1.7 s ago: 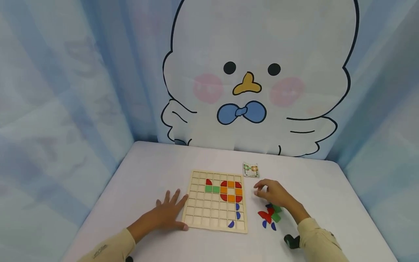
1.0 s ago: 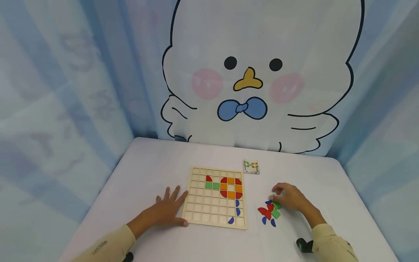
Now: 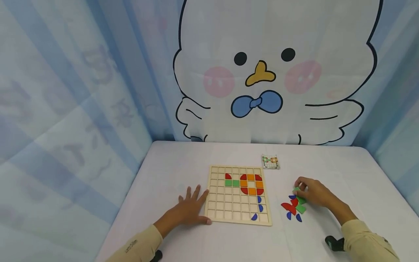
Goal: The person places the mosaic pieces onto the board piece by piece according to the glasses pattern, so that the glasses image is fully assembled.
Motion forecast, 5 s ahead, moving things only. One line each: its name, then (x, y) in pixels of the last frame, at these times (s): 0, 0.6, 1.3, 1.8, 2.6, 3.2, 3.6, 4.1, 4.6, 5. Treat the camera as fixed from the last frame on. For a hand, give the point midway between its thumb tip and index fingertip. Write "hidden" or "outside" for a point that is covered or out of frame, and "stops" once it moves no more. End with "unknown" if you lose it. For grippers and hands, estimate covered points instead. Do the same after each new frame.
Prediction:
green square tile: (297, 191) (289, 182) (265, 174) (245, 171) (224, 174) stops
right hand: (294, 190) (287, 184) (265, 174) (246, 171) (225, 174) (222, 176) (221, 176) (223, 175) (255, 178) (278, 195)

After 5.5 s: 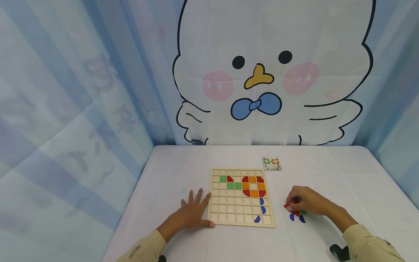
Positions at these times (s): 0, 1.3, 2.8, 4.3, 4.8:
red quarter-circle tile: (287, 206) (286, 202) (260, 188) (217, 176) (216, 179)
right hand: (285, 207) (283, 204) (258, 189) (216, 178) (218, 178)

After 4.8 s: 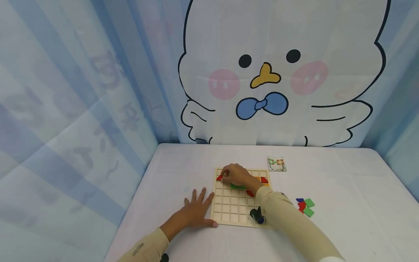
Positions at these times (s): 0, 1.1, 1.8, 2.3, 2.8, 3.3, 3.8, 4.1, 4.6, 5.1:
green square tile: (309, 203) (309, 203) (309, 203) (309, 203) (310, 202) (310, 201) (307, 196) (298, 193) (274, 190) (255, 184)
right hand: (222, 177) (240, 176) (296, 191) (306, 199) (307, 202) (307, 201) (303, 197) (293, 195) (273, 190) (255, 184)

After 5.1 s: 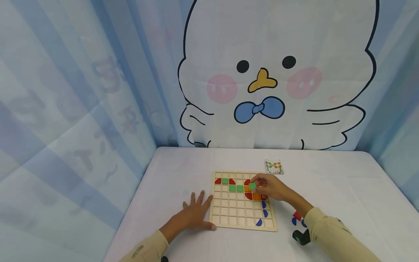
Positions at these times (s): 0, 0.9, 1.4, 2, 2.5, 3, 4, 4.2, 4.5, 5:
green square tile: (253, 186) (224, 186) (219, 187) stops
right hand: (252, 186) (226, 184) (220, 186) (219, 187) (219, 188) (228, 185) (294, 203) (297, 205) stops

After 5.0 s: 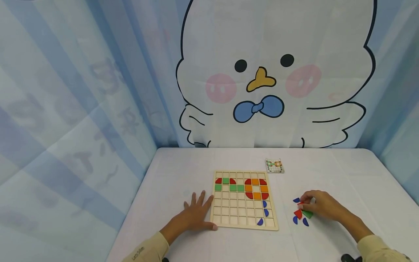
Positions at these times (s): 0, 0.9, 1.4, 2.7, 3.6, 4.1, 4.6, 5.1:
red quarter-circle tile: (302, 205) (303, 205) (304, 205) (273, 199) (233, 192) (222, 193) (218, 194) (218, 194)
right hand: (299, 204) (301, 206) (301, 206) (270, 201) (233, 193) (222, 194) stops

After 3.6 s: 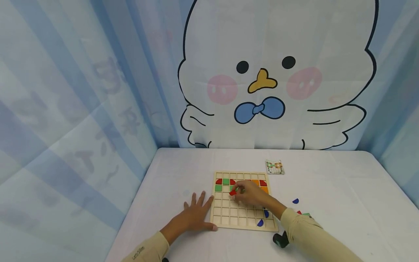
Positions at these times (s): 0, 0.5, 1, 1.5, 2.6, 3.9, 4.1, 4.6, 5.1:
red quarter-circle tile: (233, 193) (222, 194) (219, 195) stops
right hand: (233, 194) (222, 195) (219, 197) (220, 195) (250, 194) (304, 216) (305, 216) (307, 218) (304, 209)

